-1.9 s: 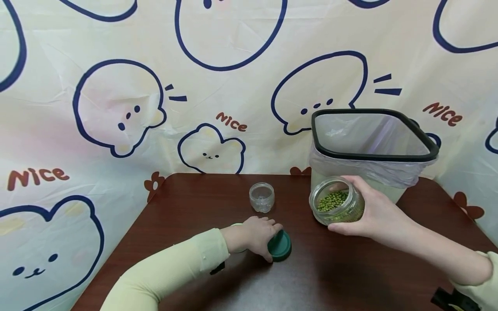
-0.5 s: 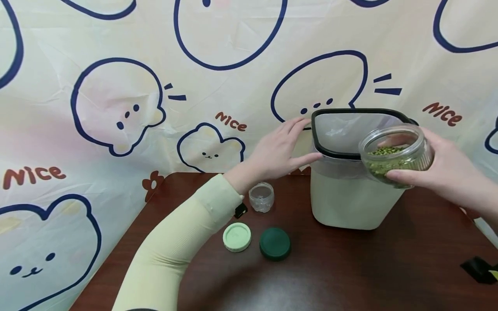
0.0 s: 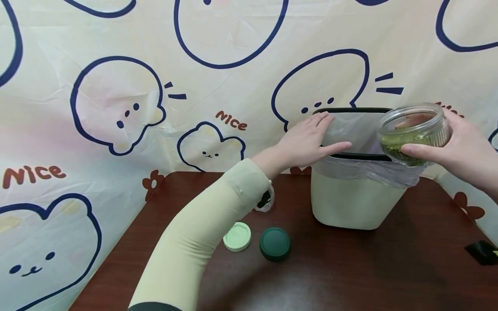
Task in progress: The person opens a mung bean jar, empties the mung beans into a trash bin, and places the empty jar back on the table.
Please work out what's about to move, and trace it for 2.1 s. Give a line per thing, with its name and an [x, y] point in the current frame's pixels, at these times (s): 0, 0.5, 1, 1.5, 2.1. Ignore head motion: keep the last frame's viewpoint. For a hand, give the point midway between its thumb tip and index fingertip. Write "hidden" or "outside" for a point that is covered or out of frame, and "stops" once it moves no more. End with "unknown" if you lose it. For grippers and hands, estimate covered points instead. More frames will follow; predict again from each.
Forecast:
clear ribbed mung bean jar: [413, 133] [421, 127] [421, 114] [420, 101] hidden
right hand: [403, 130] [409, 122] [412, 109] [414, 97] unknown

